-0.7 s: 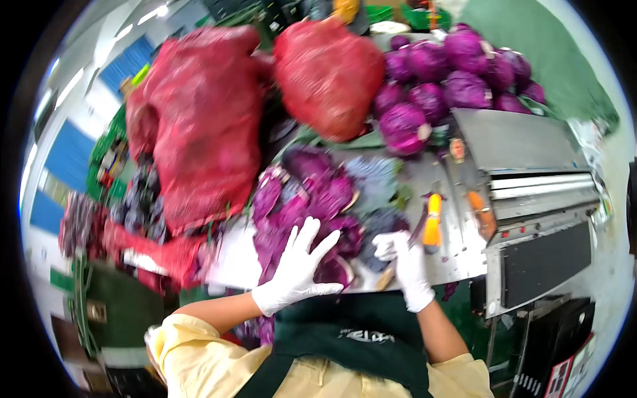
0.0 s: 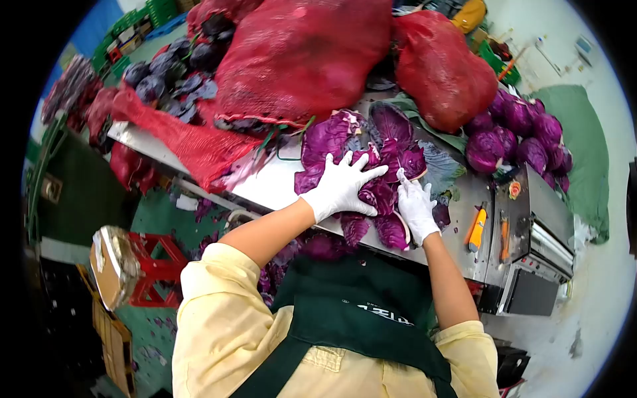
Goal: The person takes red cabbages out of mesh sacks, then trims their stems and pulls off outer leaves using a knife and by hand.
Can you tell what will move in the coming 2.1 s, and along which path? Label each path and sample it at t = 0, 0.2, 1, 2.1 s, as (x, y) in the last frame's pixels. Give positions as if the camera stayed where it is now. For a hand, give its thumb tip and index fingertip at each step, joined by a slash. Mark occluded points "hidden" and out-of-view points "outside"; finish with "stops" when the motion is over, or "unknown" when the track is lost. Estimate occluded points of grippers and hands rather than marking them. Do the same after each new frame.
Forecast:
pile of red cabbage leaves: (366, 174) (321, 186) (261, 267) (261, 267)
wooden-handled knife: (411, 186) (358, 190) (407, 109) (393, 177)
left hand: (368, 217)/(384, 170) (318, 255)/(328, 202) (342, 164)/(342, 137) (233, 215)/(230, 195)
right hand: (396, 190)/(397, 172) (342, 210)/(341, 188) (407, 115)/(406, 108) (375, 147)/(364, 150)

